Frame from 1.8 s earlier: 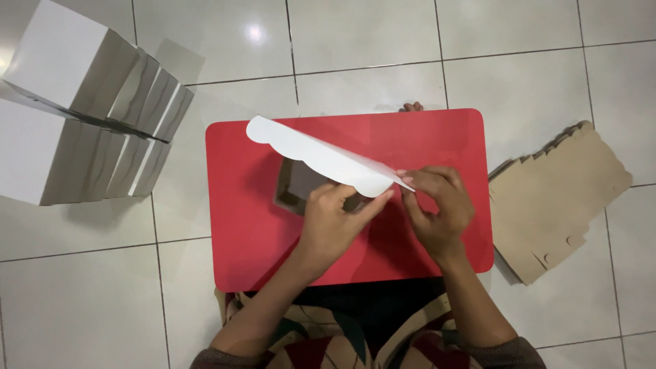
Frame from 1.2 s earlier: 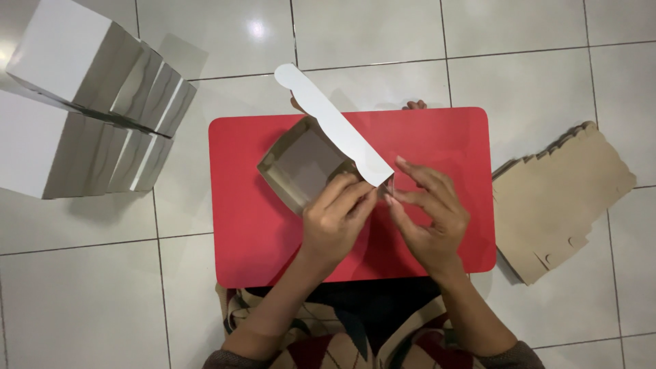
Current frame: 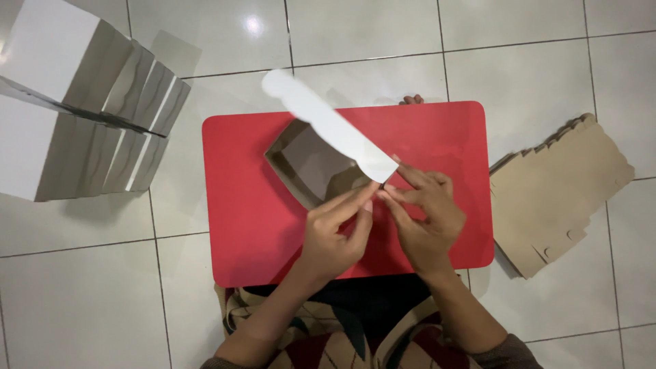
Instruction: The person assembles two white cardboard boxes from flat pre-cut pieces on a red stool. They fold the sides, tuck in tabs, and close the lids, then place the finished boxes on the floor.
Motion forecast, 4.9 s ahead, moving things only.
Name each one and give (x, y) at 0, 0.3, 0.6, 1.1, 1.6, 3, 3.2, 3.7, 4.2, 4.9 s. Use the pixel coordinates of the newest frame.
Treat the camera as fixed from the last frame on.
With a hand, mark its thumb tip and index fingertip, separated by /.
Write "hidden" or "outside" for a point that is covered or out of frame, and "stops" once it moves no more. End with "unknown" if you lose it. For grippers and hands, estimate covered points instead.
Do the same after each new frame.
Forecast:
white cardboard box with scalloped lid: (324, 149) (328, 150) (371, 173) (380, 176) (373, 150) (371, 147) (370, 147) (368, 149) (390, 130) (364, 147)
left hand: (368, 203)/(377, 180) (362, 209)/(382, 192) (278, 190)/(292, 183) (402, 234)/(414, 206) (424, 174)/(389, 170) (400, 189)/(417, 152) (401, 193)/(418, 157) (403, 186)/(429, 150) (391, 143)/(408, 98) (311, 132)/(311, 107)
right hand: (378, 190)/(390, 194) (396, 177)/(410, 169) (412, 109)/(409, 101) (361, 135)/(345, 119) (410, 192)/(407, 185) (418, 171)/(419, 170) (413, 174)/(415, 169) (414, 164)/(416, 159) (445, 133)/(453, 117) (384, 153)/(390, 151)

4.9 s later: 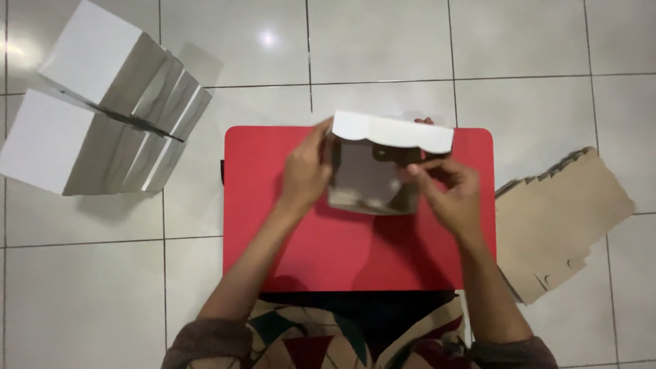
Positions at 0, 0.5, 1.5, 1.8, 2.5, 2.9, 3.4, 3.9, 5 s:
white cardboard box with scalloped lid: (381, 162) (371, 152) (371, 164) (365, 164) (367, 165) (370, 164) (371, 163) (371, 159) outside
left hand: (331, 145)/(334, 121) (311, 127)/(334, 120) (362, 201)/(342, 151) (352, 195)/(338, 155) (348, 208)/(338, 155) (352, 213)/(336, 165) (345, 175)/(337, 159) (337, 169)/(324, 138) outside
right hand: (401, 168)/(406, 167) (418, 142)/(410, 127) (442, 180)/(435, 137) (392, 222)/(416, 153) (391, 201)/(413, 152) (400, 193)/(417, 153) (407, 174)/(425, 143) (406, 173)/(412, 151) outside

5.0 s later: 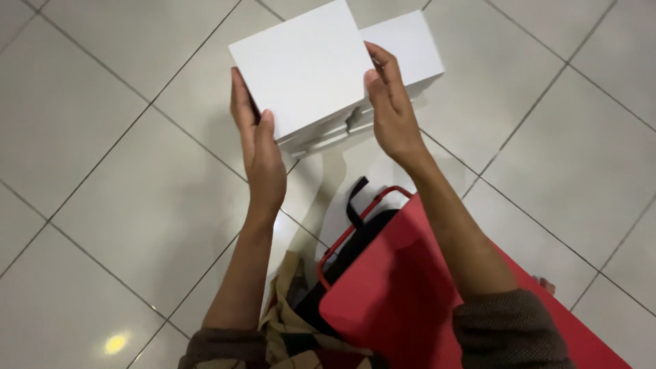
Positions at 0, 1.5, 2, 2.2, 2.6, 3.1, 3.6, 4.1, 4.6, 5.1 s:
white cardboard box with scalloped lid: (301, 72) hidden hidden hidden hidden hidden hidden hidden (210, 160) (210, 160)
pre-cut cardboard box blank, brown and white: outside outside outside outside (361, 60) (368, 42) (410, 10) (374, 82) (436, 214) (444, 231)
left hand: (266, 112)/(233, 72) (279, 207)/(250, 184) (317, 155)/(308, 124) (351, 139)/(353, 115) (341, 131)/(351, 106) (342, 80)/(346, 86) outside (359, 138)/(364, 142) (384, 297)/(395, 290) (426, 300)/(420, 272)
right hand: (372, 73)/(365, 45) (287, 167)/(272, 152) (367, 118)/(362, 102) (374, 146)/(369, 117) (371, 143)/(365, 127) (402, 79)/(395, 75) (462, 3)/(484, 6) (498, 153)/(479, 158) (494, 336)/(489, 321) (511, 316)/(527, 308)

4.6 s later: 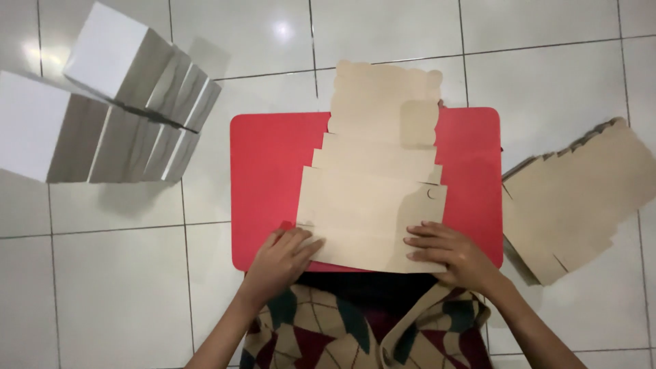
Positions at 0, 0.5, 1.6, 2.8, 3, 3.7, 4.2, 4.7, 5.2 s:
pre-cut cardboard box blank, brown and white: (377, 169) (419, 206) (401, 207) (391, 199) (390, 198) (386, 200) (382, 205) (380, 205) (381, 196)
left hand: (311, 251)/(321, 242) (356, 248)/(348, 223) (380, 289)/(385, 266) (392, 204)/(385, 174) (389, 205)/(386, 174) (379, 185)/(371, 162) (375, 170)/(376, 155) (371, 182)/(372, 156) (291, 190)/(257, 167)
right hand: (414, 268)/(410, 255) (439, 248)/(453, 238) (454, 251)/(427, 223) (399, 208)/(405, 181) (391, 210)/(394, 182) (408, 188)/(426, 158) (406, 178)/(417, 157) (418, 185)/(419, 166) (501, 196)/(530, 185)

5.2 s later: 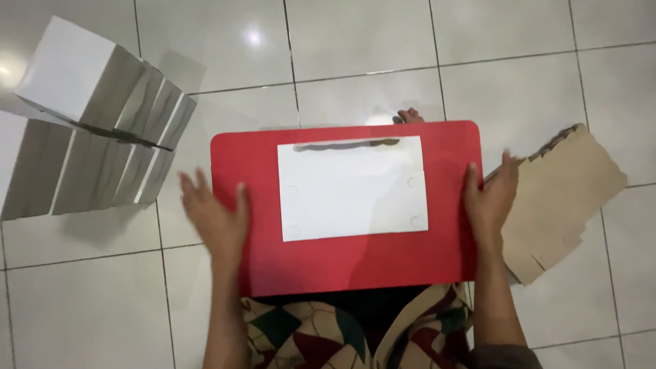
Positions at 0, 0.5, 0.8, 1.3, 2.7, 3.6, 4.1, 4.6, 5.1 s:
pre-cut cardboard box blank, brown and white: (353, 189) (353, 189) (353, 189) (359, 172) (346, 179) (344, 179) (351, 167) (353, 167) (354, 162)
red lap table (stool): (350, 208) (349, 195) stops
left hand: (247, 188)/(206, 169) (221, 179)/(221, 189) (225, 177)/(211, 177) (297, 192)/(273, 168) (374, 277)/(338, 201) (304, 289)/(264, 234) (364, 280)/(324, 215) (375, 296)/(354, 216) (378, 296)/(376, 278)
right hand: (470, 165)/(499, 150) (477, 134)/(476, 144) (472, 132)/(476, 136) (426, 157)/(434, 142) (355, 220)/(378, 176) (475, 258)/(455, 218) (400, 262)/(388, 197) (334, 263)/(362, 197) (401, 222)/(422, 192)

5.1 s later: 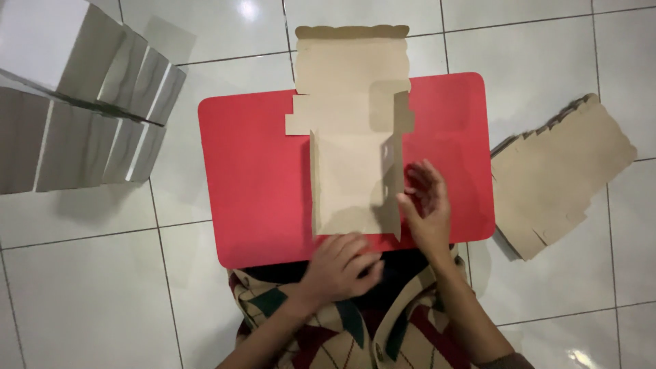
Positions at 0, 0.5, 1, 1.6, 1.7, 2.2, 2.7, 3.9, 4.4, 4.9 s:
pre-cut cardboard box blank, brown and white: (353, 133) (350, 134) (350, 129) (350, 129) (350, 127) (353, 121) (352, 118) (354, 121) stops
left hand: (378, 270)/(376, 252) (401, 232)/(387, 213) (400, 187)/(387, 183) (389, 188)/(384, 187) (388, 183)/(382, 183) (392, 196)/(388, 172) (389, 199)/(382, 173) (383, 201)/(383, 174) (385, 207)/(385, 178) (387, 206)/(380, 184)
right hand: (402, 194)/(424, 163) (413, 184)/(415, 181) (409, 184)/(406, 186) (400, 187)/(400, 192) (399, 186)/(399, 192) (397, 181)/(398, 187) (397, 179)/(399, 185) (392, 188)/(390, 187) (389, 189)/(390, 190) (390, 180)/(385, 188)

